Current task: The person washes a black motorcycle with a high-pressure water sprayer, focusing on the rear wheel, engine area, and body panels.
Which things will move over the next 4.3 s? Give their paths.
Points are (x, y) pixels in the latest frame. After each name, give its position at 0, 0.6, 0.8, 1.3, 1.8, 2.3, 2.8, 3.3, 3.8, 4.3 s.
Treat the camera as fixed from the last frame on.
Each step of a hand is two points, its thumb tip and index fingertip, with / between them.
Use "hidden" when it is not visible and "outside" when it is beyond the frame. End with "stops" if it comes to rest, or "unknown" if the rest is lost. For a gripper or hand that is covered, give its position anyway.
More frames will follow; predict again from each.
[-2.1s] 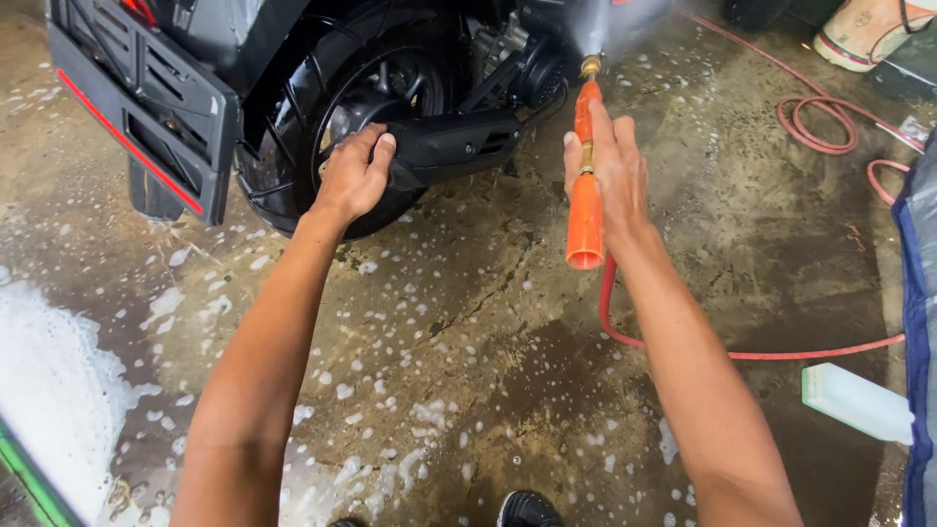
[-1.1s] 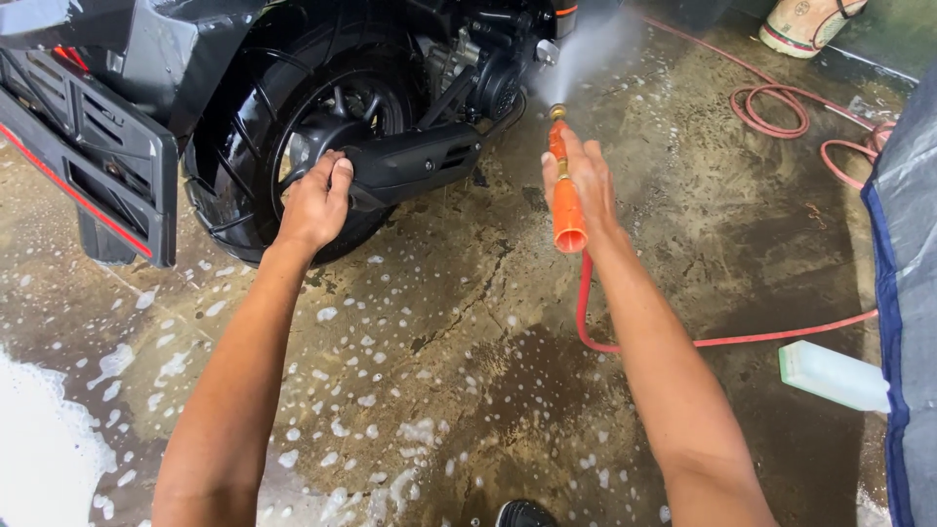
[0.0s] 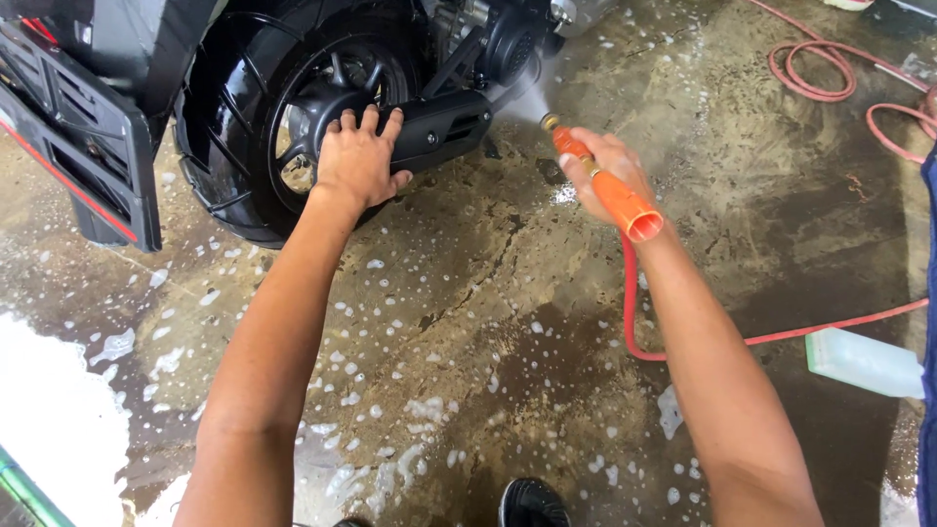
orange pressure spray gun with red hose: (597, 176) (635, 204) (612, 203) (566, 216) (508, 252) (478, 255) (529, 177) (523, 103) (544, 101) (530, 146)
left hand: (405, 181)/(393, 109) (403, 150)/(394, 110) (404, 169)/(392, 110) (392, 142)/(384, 111) (336, 113)/(335, 116) (296, 114)/(316, 121) (291, 107)/(334, 119) (329, 90)/(340, 100) (381, 72)/(376, 79) (437, 91)/(409, 99)
right hand: (565, 165)/(571, 136) (573, 203)/(565, 162) (560, 201)/(554, 161) (519, 216)/(512, 175) (453, 262)/(433, 217) (426, 258)/(406, 207) (463, 187)/(449, 140) (454, 128)/(444, 97) (504, 86)/(510, 51) (501, 113)/(516, 74)

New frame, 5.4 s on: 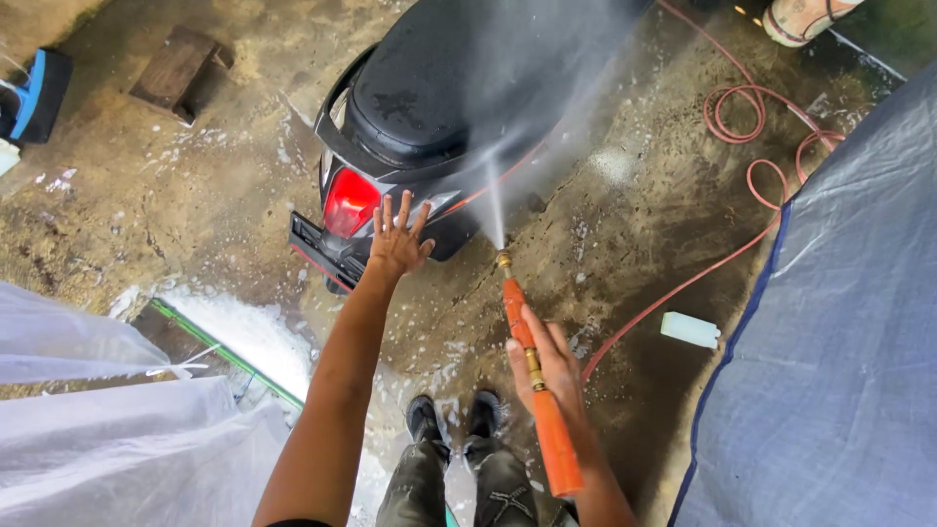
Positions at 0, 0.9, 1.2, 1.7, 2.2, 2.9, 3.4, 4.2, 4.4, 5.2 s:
orange pressure spray gun with red hose: (536, 373) (446, 385) (420, 396) (390, 380) (241, 280) (160, 226) (144, 182) (208, 207) (210, 217) (219, 236)
left hand: (432, 244)/(426, 203) (406, 235)/(398, 194) (399, 244)/(402, 207) (389, 238)/(402, 201) (376, 204)/(401, 188) (369, 180)/(399, 153) (355, 168)/(390, 147) (368, 177)/(402, 167) (362, 192)/(395, 182) (368, 227)/(390, 222)
right hand: (509, 344)/(525, 307) (439, 344)/(475, 320) (413, 357)/(443, 343) (384, 339)/(417, 325) (244, 264)/(293, 258) (184, 200)/(234, 205) (182, 155)/(223, 170) (237, 194)/(261, 208) (240, 204)/(265, 216) (247, 231)/(265, 242)

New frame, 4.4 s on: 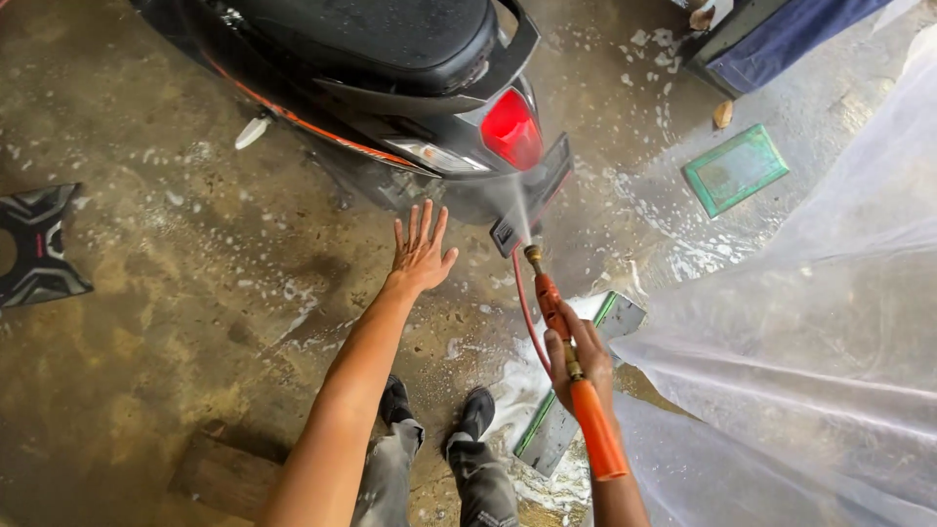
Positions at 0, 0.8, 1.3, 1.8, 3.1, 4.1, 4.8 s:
orange pressure spray gun with red hose: (574, 366) (533, 405) (524, 410) (517, 418) (430, 402) (461, 393) (476, 377)
left hand: (454, 251)/(443, 207) (480, 257)/(483, 222) (457, 237)/(474, 221) (417, 231)/(413, 216) (307, 231)/(274, 208) (343, 245)/(326, 219) (367, 248)/(346, 222)
right hand: (552, 334)/(562, 303) (521, 375)/(533, 351) (513, 385)/(526, 363) (499, 394)/(512, 374) (400, 392)/(401, 366) (435, 384)/(434, 361) (455, 364)/(460, 348)

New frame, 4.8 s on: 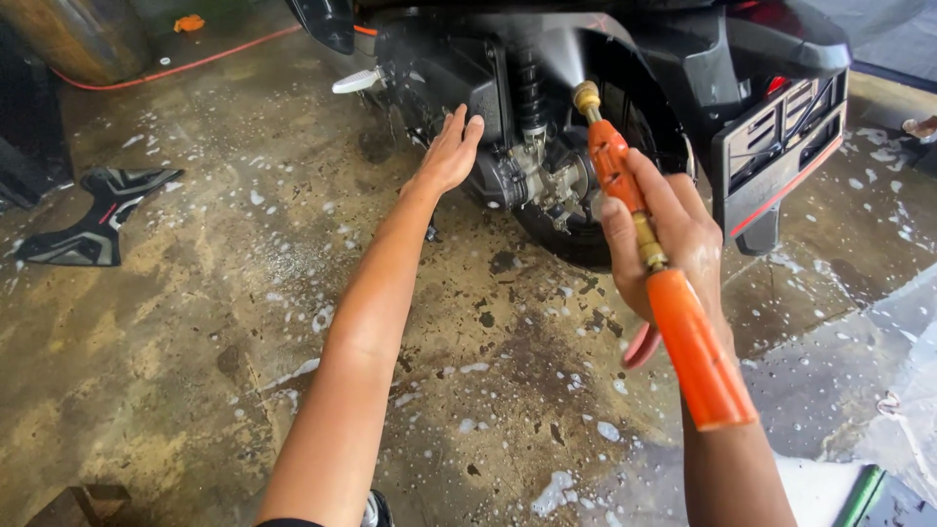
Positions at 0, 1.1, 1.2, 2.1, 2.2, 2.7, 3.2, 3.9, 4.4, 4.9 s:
orange pressure spray gun with red hose: (651, 256) (536, 204) (555, 202) (637, 248) (639, 253) (633, 257) (626, 272) (534, 282) (574, 277) (632, 274)
left hand: (478, 117)/(459, 104) (484, 97)/(472, 70) (485, 99)/(470, 71) (488, 146)/(453, 124) (488, 153)/(457, 133) (485, 173)/(467, 157) (466, 168)/(455, 161) (451, 163)/(456, 164) (466, 170)/(465, 170) (503, 214)/(473, 164)
right hand: (613, 201)/(636, 154) (503, 184)/(510, 151) (521, 175)/(534, 143) (599, 223)/(604, 184) (595, 239)/(596, 200) (593, 235)/(598, 198) (581, 259)/(577, 224) (509, 270)/(502, 232) (540, 260)/(538, 226) (599, 260)/(601, 230)

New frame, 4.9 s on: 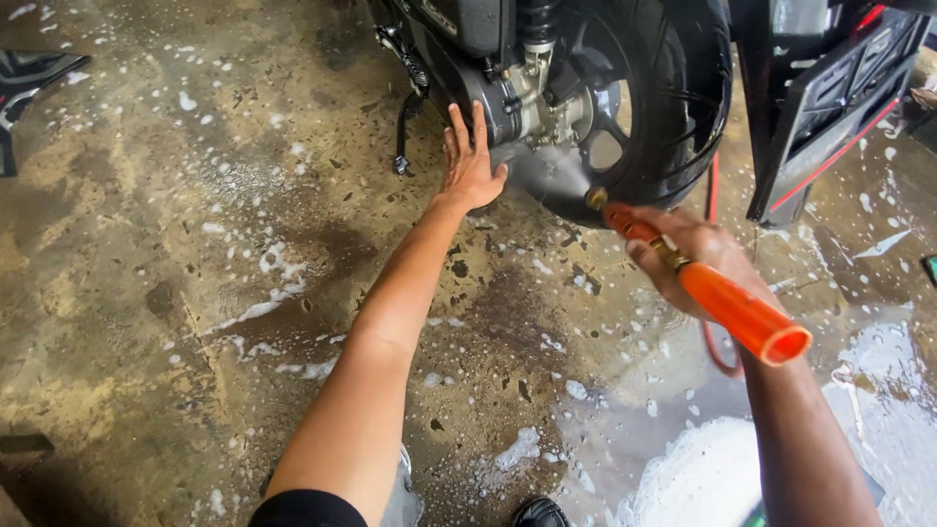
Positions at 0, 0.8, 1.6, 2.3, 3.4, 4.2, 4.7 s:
orange pressure spray gun with red hose: (678, 263) (727, 268) (776, 292) (727, 269) (695, 198) (682, 221) (688, 236)
left hand: (503, 166)/(473, 101) (516, 160)/(491, 115) (619, 59)/(603, 6) (619, 42)/outside (596, 75)/outside (575, 86)/(646, 27) (561, 87)/(641, 37)
right hand: (640, 242)/(643, 204) (677, 243)/(680, 202) (726, 247)/(750, 191) (700, 213)/(735, 170) (680, 153)/(717, 101) (661, 181)/(694, 135) (668, 191)/(698, 152)

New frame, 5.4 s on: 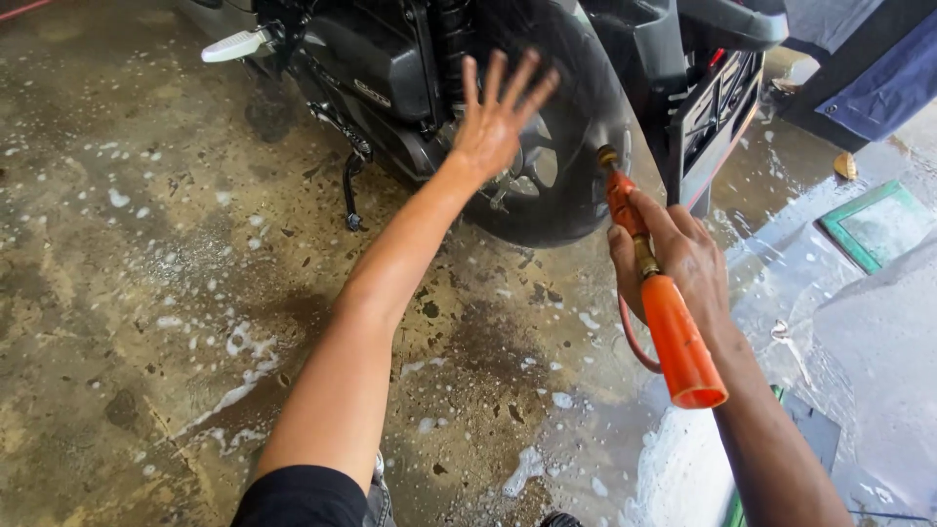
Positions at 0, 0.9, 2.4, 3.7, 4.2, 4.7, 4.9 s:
orange pressure spray gun with red hose: (649, 268) (660, 284) (628, 270) (500, 241) (447, 220) (539, 172) (538, 137)
left hand: (498, 131)/(547, 71) (485, 118)/(502, 45) (433, 201)/(428, 147) (350, 130)/(341, 116) (326, 74)/(323, 67) (372, 54)/(331, 31) (402, 58)/(367, 11)
right hand: (623, 234)/(636, 194) (625, 256)/(630, 227) (582, 251)/(579, 216) (446, 210)/(449, 161) (390, 196)/(396, 144) (471, 148)/(488, 98) (468, 98)/(482, 49)

